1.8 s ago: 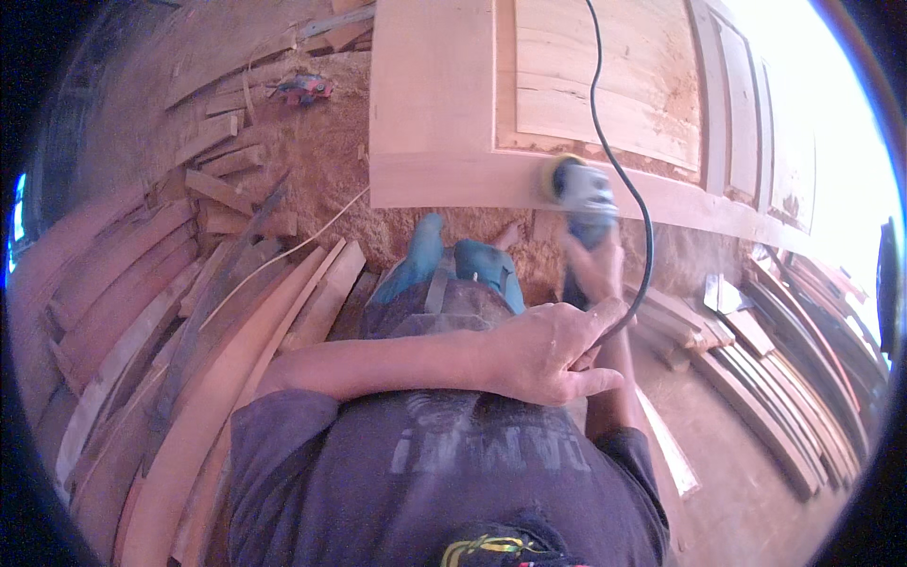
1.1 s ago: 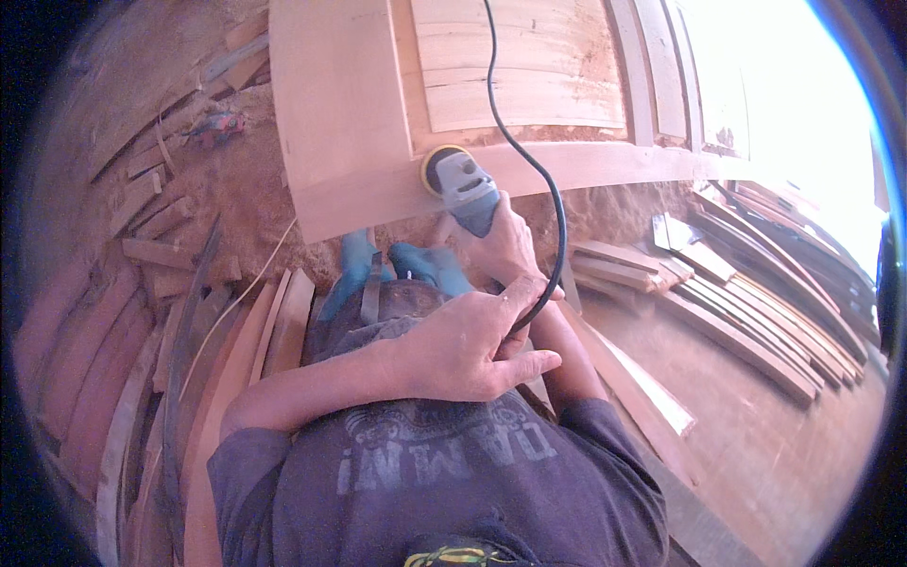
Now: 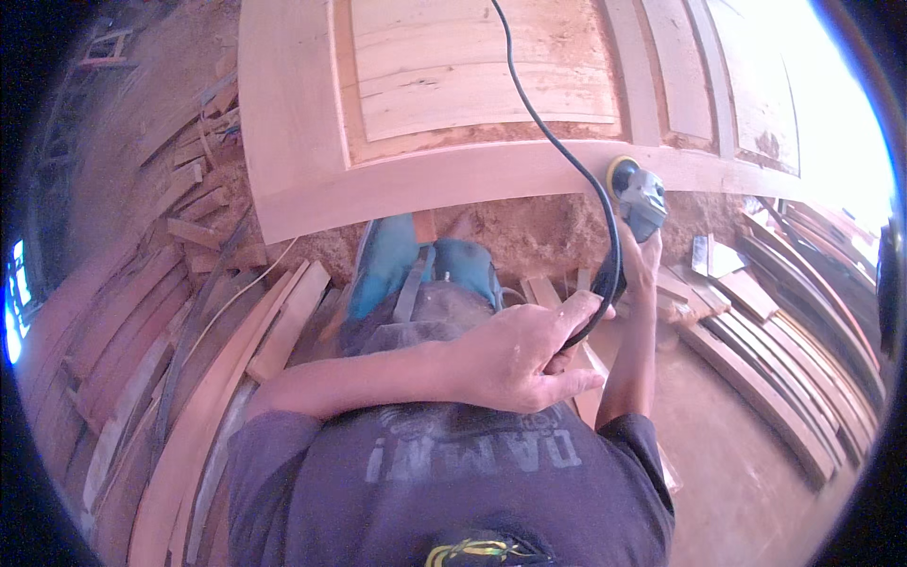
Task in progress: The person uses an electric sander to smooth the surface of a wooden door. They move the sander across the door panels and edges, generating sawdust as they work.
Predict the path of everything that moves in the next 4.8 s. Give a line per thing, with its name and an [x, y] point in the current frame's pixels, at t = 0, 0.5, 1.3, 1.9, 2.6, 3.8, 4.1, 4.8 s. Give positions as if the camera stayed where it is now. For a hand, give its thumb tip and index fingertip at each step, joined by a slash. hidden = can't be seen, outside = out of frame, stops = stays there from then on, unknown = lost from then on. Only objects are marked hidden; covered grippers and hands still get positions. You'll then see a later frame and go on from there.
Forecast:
blue and gray electric sander: [641, 203] [378, 195] [545, 178] [649, 180] [389, 222] [570, 219] [611, 218] [433, 200]
black power cord: [578, 164] [509, 172] [586, 143] [637, 154] [537, 183] [606, 172] [624, 170] [545, 158]
left hand: [593, 383]/[591, 317] [510, 401]/[536, 318] [606, 361]/[624, 285] [662, 359]/[668, 288] [544, 403]/[555, 331] [617, 388]/[631, 313] [640, 383]/[650, 312] [581, 391]/[568, 332]
right hand: [611, 219]/[626, 209] [392, 230]/[415, 204] [527, 205]/[559, 192] [629, 199]/[649, 194] [404, 261]/[426, 230] [556, 247]/[583, 231] [599, 244]/[619, 231] [433, 241]/[456, 204]

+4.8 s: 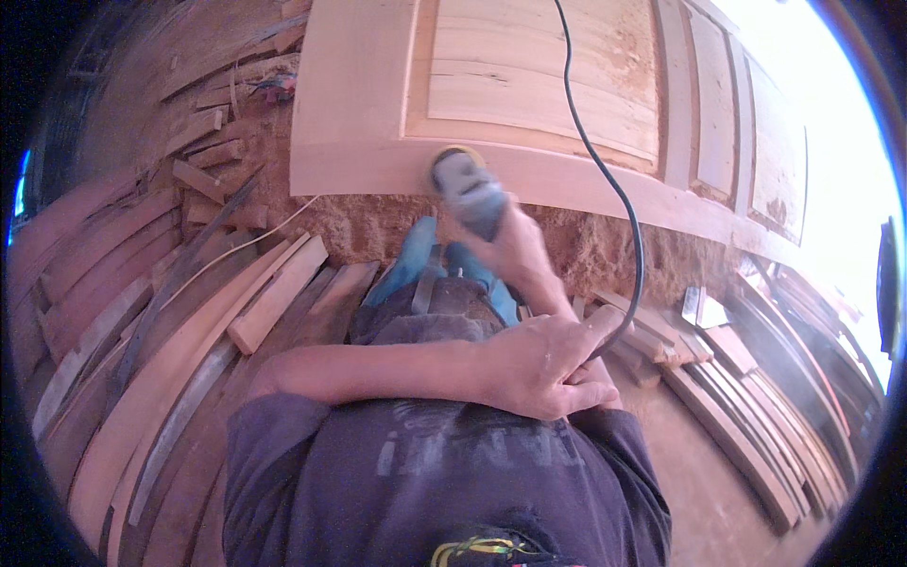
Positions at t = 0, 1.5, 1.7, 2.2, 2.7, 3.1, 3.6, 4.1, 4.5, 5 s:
blue and gray electric sander: [472, 193] [624, 226] [650, 238] [669, 238] [420, 173] [533, 189] [625, 212] [693, 232] [695, 248] [555, 212]
black power cord: [608, 174] [665, 193] [683, 199] [677, 201] [594, 181] [614, 172] [683, 181] [715, 199] [713, 224] [686, 227]
left hand: [605, 394]/[599, 337] [662, 381]/[667, 320] [685, 379]/[689, 324] [674, 383]/[671, 327] [590, 381]/[602, 312] [616, 365]/[623, 300] [693, 352]/[690, 298] [722, 350]/[720, 301] [711, 387]/[707, 336] [677, 398]/[684, 343]
right hand: [464, 233]/[492, 202] [608, 246]/[629, 241] [635, 252]/[653, 250] [640, 250]/[655, 241] [428, 208]/[454, 189] [523, 222]/[551, 209] [615, 235]/[633, 227] [680, 246]/[692, 247] [675, 259]/[683, 254] [554, 247]/[576, 231]

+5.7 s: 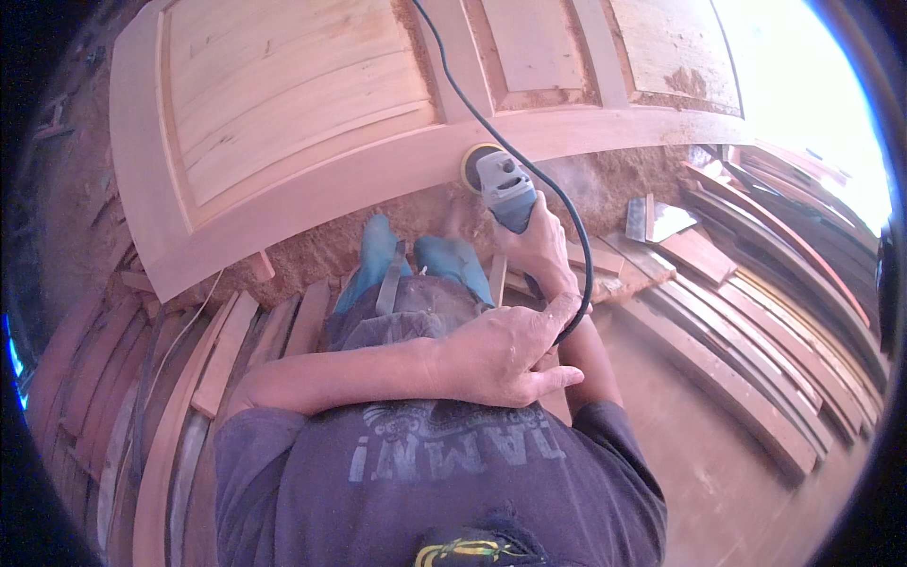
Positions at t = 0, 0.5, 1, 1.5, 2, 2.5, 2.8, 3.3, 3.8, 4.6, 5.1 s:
blue and gray electric sander: [505, 190] [615, 167] [393, 182] [372, 189] [501, 167] [605, 155] [568, 147] [340, 187] [494, 150] [630, 134] [573, 164]
black power cord: [524, 160] [569, 153] [481, 140] [455, 153] [511, 131] [569, 130] [521, 128] [456, 147] [527, 123] [635, 128] [617, 139]
left hand: [570, 378]/[571, 307] [619, 353]/[610, 286] [563, 374]/[552, 302] [512, 388]/[509, 308] [581, 360]/[579, 286] [632, 345]/[623, 274] [605, 357]/[594, 286] [525, 383]/[515, 322] [602, 358]/[603, 285] [698, 310]/[682, 250] [669, 351]/[663, 291]
right hand: [492, 220]/[520, 199] [599, 191]/[616, 182] [397, 222]/[419, 186] [382, 225]/[404, 194] [493, 198]/[521, 178] [592, 177]/[607, 169] [544, 178]/[558, 160] [357, 218]/[375, 188] [488, 180]/[516, 158] [615, 151]/[630, 145] [556, 192]/[570, 175]

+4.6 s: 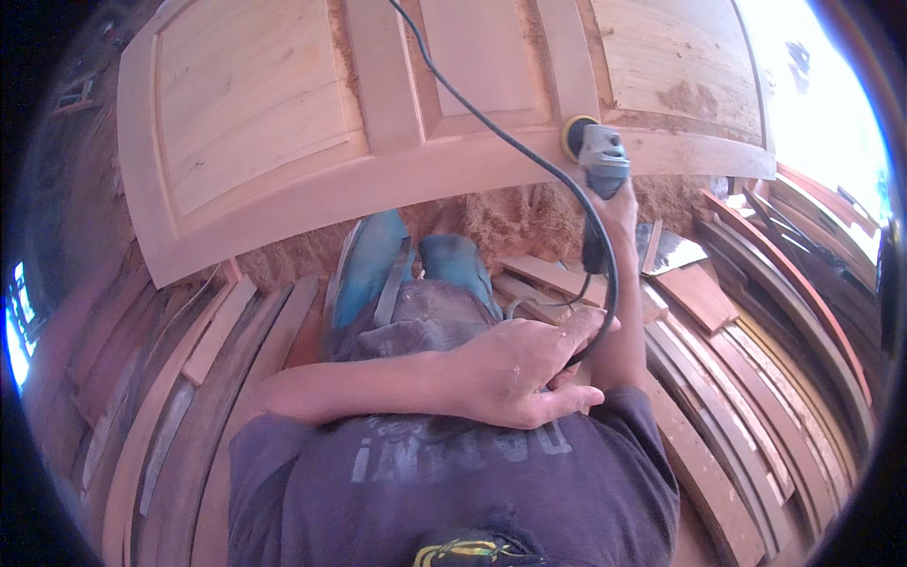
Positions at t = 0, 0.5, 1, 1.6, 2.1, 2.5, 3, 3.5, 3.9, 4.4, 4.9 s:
blue and gray electric sander: [604, 163] [521, 198] [382, 223] [501, 208] [609, 193] [536, 183] [337, 215] [455, 191] [542, 186] [644, 195] [360, 199]
black power cord: [550, 167] [510, 185] [468, 206] [530, 185] [576, 181] [526, 178] [422, 195] [464, 186] [524, 176] [569, 172] [456, 183]
left hand: [591, 402]/[599, 321] [537, 439]/[551, 370] [491, 450]/[507, 383] [558, 440]/[566, 370] [617, 411]/[629, 335] [587, 425]/[592, 353] [496, 437]/[503, 362] [517, 442]/[544, 349] [572, 417]/[596, 336] [616, 408]/[629, 332] [536, 418]/[553, 338]
right hand: [581, 183]/[606, 176] [497, 229]/[521, 210] [389, 260]/[412, 233] [488, 239]/[522, 225] [591, 215]/[615, 211] [516, 217]/[542, 194] [354, 248]/[371, 216] [450, 225]/[483, 203] [530, 216]/[560, 202] [616, 209]/[633, 202] [371, 232]/[391, 193]

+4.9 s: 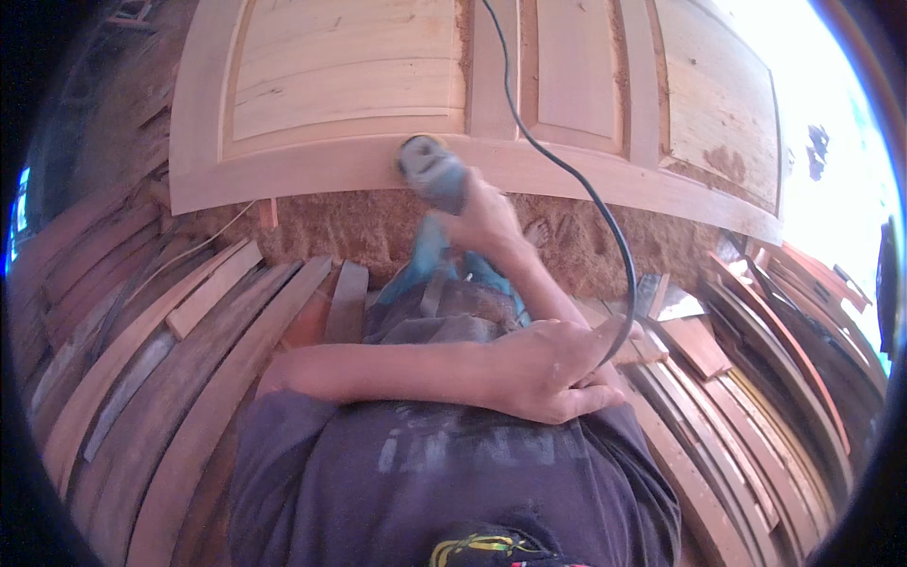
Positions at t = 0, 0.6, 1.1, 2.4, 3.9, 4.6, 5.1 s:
blue and gray electric sander: [435, 176] [511, 184] [603, 197] [633, 235] [666, 235] [580, 196] [512, 188]
black power cord: [574, 173] [564, 165] [608, 160] [697, 206] [698, 212] [693, 200] [664, 201]
left hand: [613, 401]/[630, 327] [586, 386]/[612, 313] [646, 376]/[664, 312] [709, 351]/[695, 336] [710, 344]/[697, 328] [713, 357]/[697, 337] [685, 357]/[674, 339]
right hand: [440, 210]/[465, 179] [502, 217]/[534, 200] [589, 218]/[611, 220] [616, 258]/[633, 249] [655, 251]/[668, 249] [573, 228]/[590, 207] [515, 222]/[539, 204]

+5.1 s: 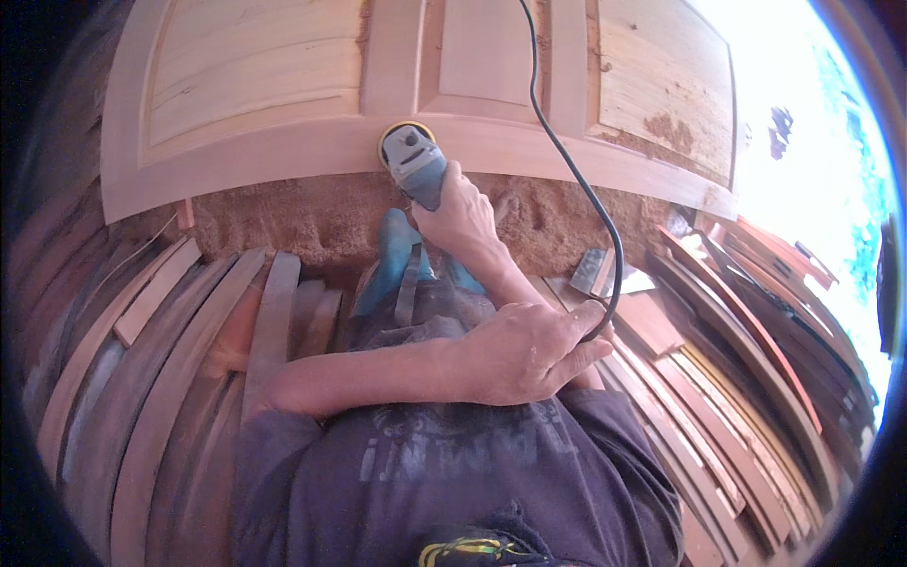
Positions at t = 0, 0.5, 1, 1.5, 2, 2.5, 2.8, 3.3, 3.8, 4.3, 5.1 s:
blue and gray electric sander: [415, 166] [533, 181] [629, 199] [537, 165] [446, 156] [568, 175] [618, 182] [674, 202] [658, 233] [481, 182] [595, 207]
black power cord: [572, 167] [603, 173] [648, 189] [613, 170] [578, 157] [613, 144] [644, 144] [666, 115] [681, 170] [640, 184] [673, 191]
left hand: [601, 349]/[591, 327] [621, 349]/[610, 327] [665, 340]/[649, 319] [636, 340]/[619, 320] [608, 327]/[595, 306] [646, 318]/[634, 294] [675, 300]/[663, 286] [668, 203]/[653, 195] [710, 309]/[701, 282] [664, 333]/[649, 306] [690, 323]/[681, 298]
right hand: [419, 202]/[447, 181] [520, 210]/[548, 204] [612, 215]/[627, 216] [517, 195]/[539, 180] [446, 192]/[472, 175] [560, 200]/[579, 192] [605, 200]/[621, 200] [663, 214]/[668, 214] [639, 246]/[649, 236] [488, 221]/[507, 201] [590, 235]/[607, 228]

